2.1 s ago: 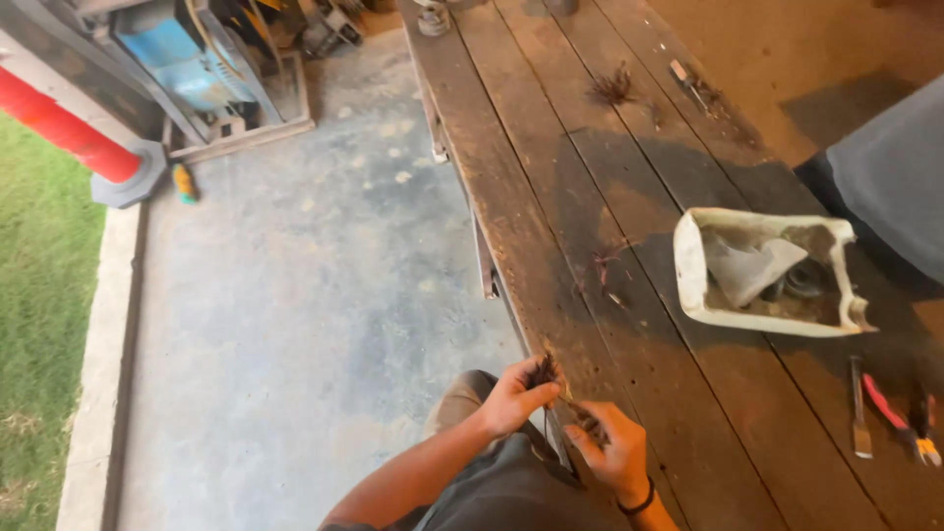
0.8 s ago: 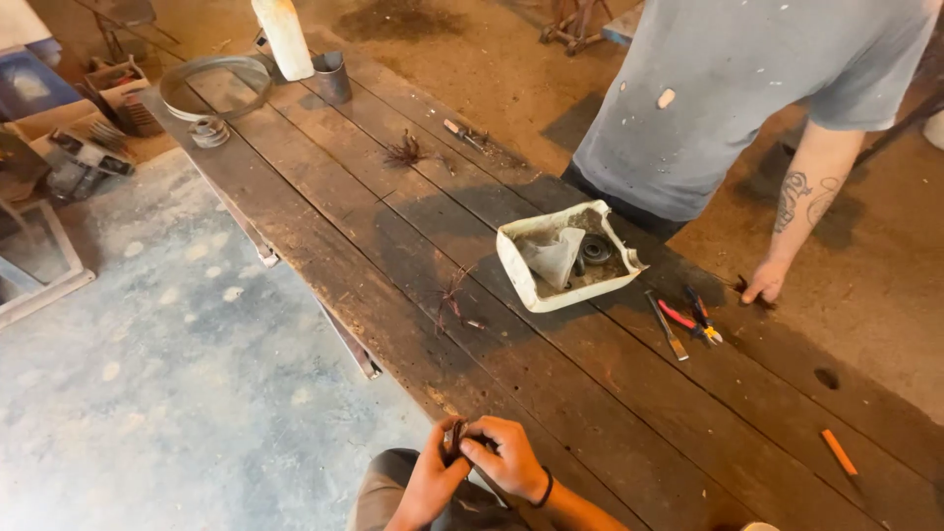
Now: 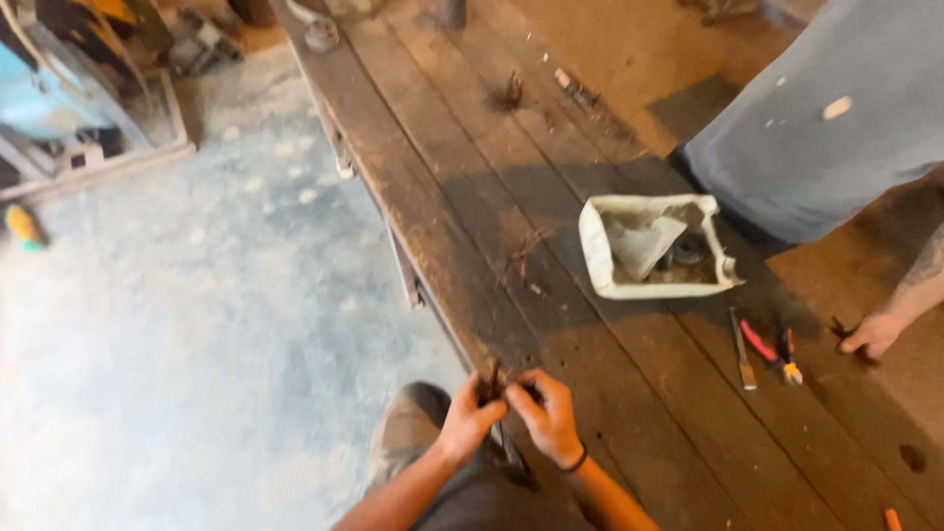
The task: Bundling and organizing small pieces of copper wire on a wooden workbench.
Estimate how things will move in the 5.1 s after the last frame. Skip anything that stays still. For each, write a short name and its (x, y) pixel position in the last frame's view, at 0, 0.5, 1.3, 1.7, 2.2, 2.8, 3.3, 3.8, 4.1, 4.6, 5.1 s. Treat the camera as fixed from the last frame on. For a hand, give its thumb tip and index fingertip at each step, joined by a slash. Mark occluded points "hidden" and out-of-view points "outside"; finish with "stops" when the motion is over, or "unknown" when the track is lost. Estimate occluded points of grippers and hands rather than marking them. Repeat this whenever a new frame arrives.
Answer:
bundle of short copper wires: (491, 385) (472, 372) (478, 381) (482, 382) (496, 385) (477, 381) (467, 380) (464, 378) (463, 380) (470, 392) (473, 388)
left hand: (503, 406)/(498, 390) (491, 381)/(490, 371) (492, 388)/(495, 385) (491, 388)/(494, 386) (504, 391)/(506, 393) (486, 384)/(494, 383) (479, 385)/(484, 388) (476, 385)/(482, 385) (479, 388)/(479, 380) (487, 394)/(487, 389) (489, 390)/(490, 388)
right hand: (513, 389)/(514, 389) (490, 371)/(494, 366) (501, 374)/(503, 372) (499, 381)/(498, 372) (535, 381)/(526, 388) (495, 381)/(500, 375) (499, 393)/(492, 394) (483, 388)/(484, 374) (485, 377)/(490, 374) (493, 389)/(495, 387) (496, 387)/(497, 385)

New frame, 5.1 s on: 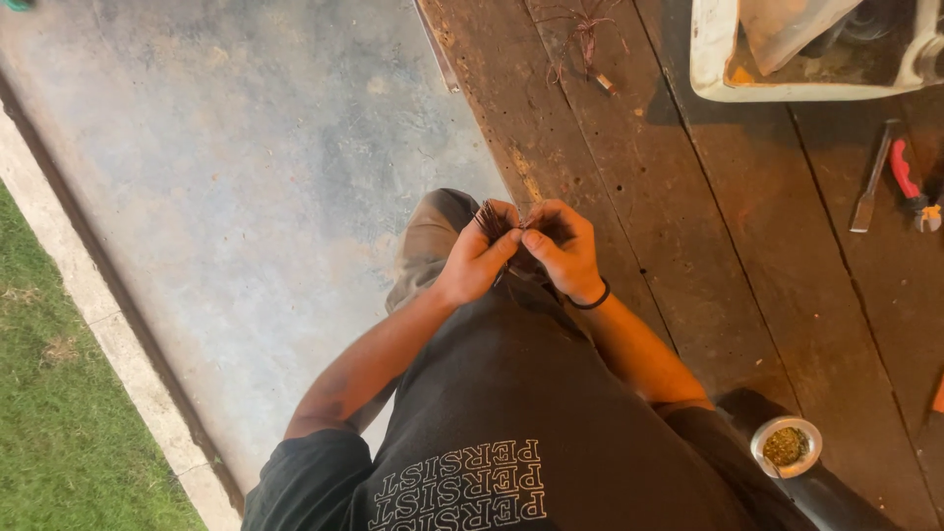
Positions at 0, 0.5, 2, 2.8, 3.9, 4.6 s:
bundle of short copper wires: (499, 227) (496, 234) (501, 234) (508, 244) (519, 232) (558, 242)
left hand: (517, 231)/(520, 228) (516, 235)/(518, 231) (520, 237)/(523, 236) (537, 249)/(538, 250) (545, 244)/(546, 239) (574, 253)/(564, 257)
right hand: (525, 230)/(529, 224) (529, 230)/(526, 229) (529, 239)/(533, 233) (559, 222)/(559, 222) (593, 219)/(592, 208) (613, 245)/(608, 248)

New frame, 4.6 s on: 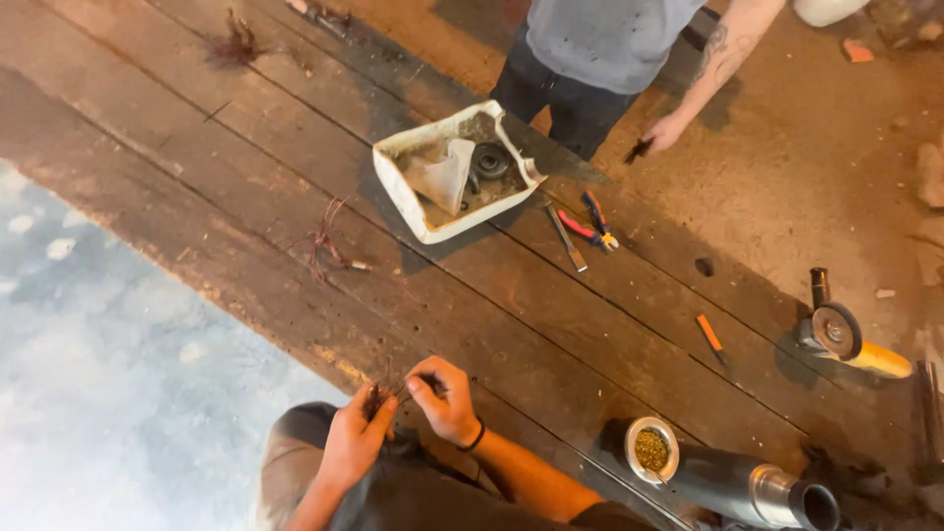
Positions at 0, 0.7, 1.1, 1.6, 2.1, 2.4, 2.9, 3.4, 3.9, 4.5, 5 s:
bundle of short copper wires: (373, 403) (390, 396) (394, 392) (354, 393) (350, 400) (336, 403) (347, 405) (338, 411) (340, 400) stops
left hand: (392, 403)/(387, 412) (411, 396)/(412, 402) (414, 396)/(414, 425) (386, 384)/(387, 379) (384, 392)/(380, 386) (361, 391)/(363, 387) (368, 394)/(374, 389) (359, 399)/(364, 394) (363, 389)/(371, 387) (377, 393)/(371, 389) (372, 392)/(372, 381)
right hand: (411, 379)/(410, 384) (412, 402)/(410, 377) (416, 372)/(418, 370) (390, 375)/(395, 372) (383, 373)/(390, 377) (379, 378)/(385, 382) (400, 345)/(397, 360) (378, 390)/(379, 378) (391, 373)/(387, 370) (381, 364)/(379, 369) (390, 373)/(387, 372)

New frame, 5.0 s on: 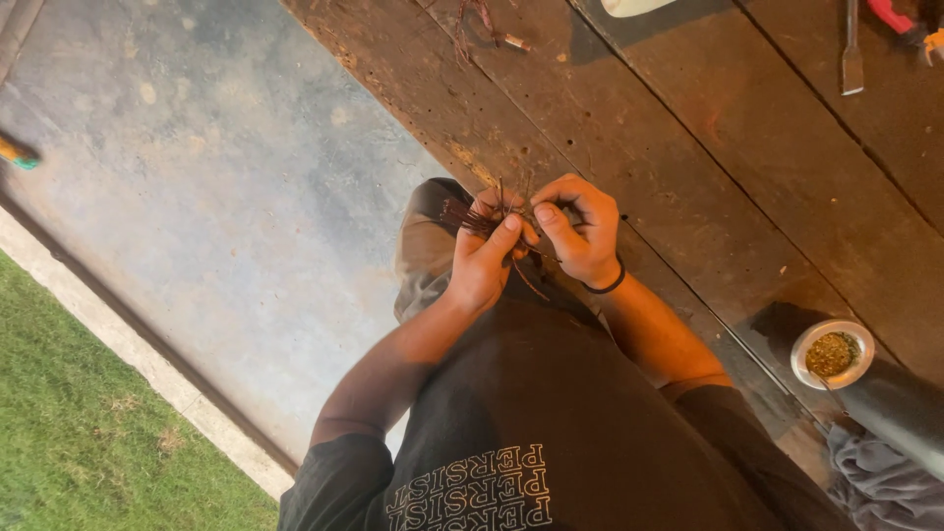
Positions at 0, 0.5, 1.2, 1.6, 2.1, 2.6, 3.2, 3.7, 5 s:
left hand: (515, 218)/(516, 204) (501, 219)/(501, 205) (509, 219)/(513, 206) (511, 215)/(518, 204) (519, 220)/(517, 215) (505, 217)/(507, 214) (514, 219)/(514, 218) (525, 228)/(520, 229) (509, 223)/(511, 218)
right hand: (541, 204)/(536, 199) (528, 202)/(528, 203) (523, 207)/(529, 202) (530, 212)/(531, 214) (509, 220)/(511, 207) (513, 209)/(519, 208) (537, 203)/(527, 181) (506, 220)/(516, 214) (514, 205)/(521, 211)

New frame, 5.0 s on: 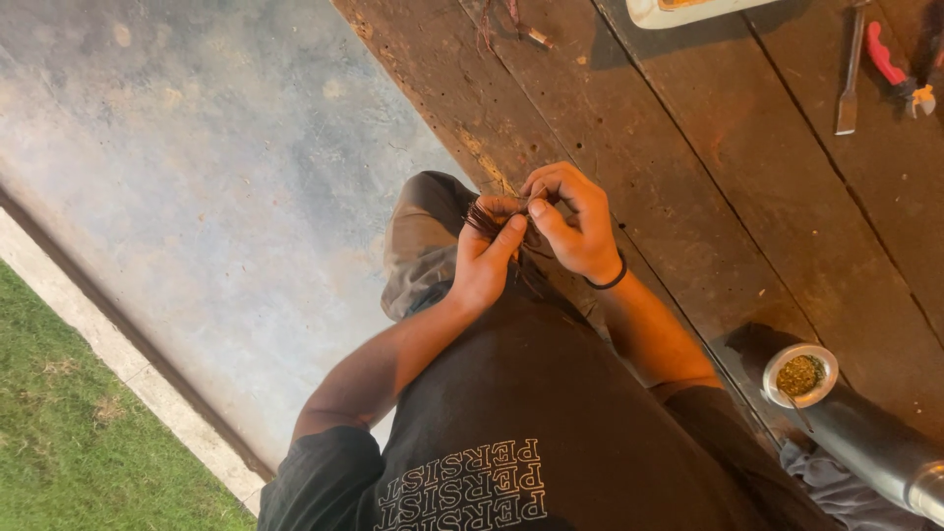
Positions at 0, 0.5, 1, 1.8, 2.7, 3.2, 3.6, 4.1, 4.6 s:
bundle of short copper wires: (491, 224) (495, 229) (500, 233) (473, 234) (532, 152) (532, 154) (528, 144) (512, 154) (461, 175)
flat steel chisel: (851, 71) (851, 71) (851, 71) (851, 71) (851, 71) (851, 71) (851, 71) (851, 71) (832, 78)
left hand: (519, 218)/(520, 214) (518, 221)/(520, 217) (524, 228)/(524, 224) (495, 224)/(495, 225) (552, 162)/(546, 164) (547, 177)/(543, 179) (540, 169)/(530, 170) (530, 168)/(527, 165) (477, 189)/(476, 179)
right hand: (531, 201)/(535, 207) (537, 213)/(542, 214) (536, 211)/(554, 209) (510, 218)/(525, 202) (566, 162)/(585, 165) (563, 184)/(577, 192) (565, 173)/(570, 173) (666, 117)/(662, 121) (832, 94)/(844, 93)

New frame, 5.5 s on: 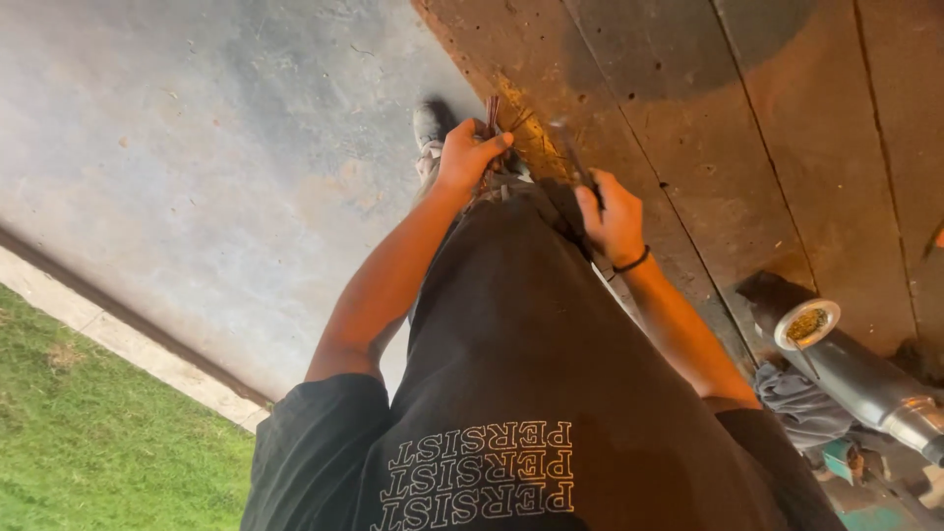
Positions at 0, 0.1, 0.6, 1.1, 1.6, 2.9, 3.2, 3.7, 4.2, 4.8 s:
bundle of short copper wires: (491, 125) (492, 122) (496, 123) (494, 123) (497, 128) (553, 138) (559, 134) (565, 118) (587, 145) (534, 145)
flat steel chisel: (580, 167) (564, 157) (558, 167) (550, 169) (547, 173) (696, 81) stops
left hand: (504, 130)/(487, 136) (510, 130)/(495, 136) (513, 135)/(502, 138) (509, 138)/(499, 137) (513, 144)/(495, 128) (578, 159)/(575, 148) (578, 164)/(572, 150) (585, 119)/(580, 116) (597, 163)/(597, 159) (556, 164)/(556, 157)
right hand: (578, 185)/(588, 172) (569, 181)/(579, 173) (565, 191)/(570, 177) (560, 195)/(565, 181) (558, 197)/(563, 183) (609, 149)/(620, 115) (596, 169)/(602, 158) (623, 151)/(619, 149) (643, 166)/(634, 167) (721, 139)/(692, 145)

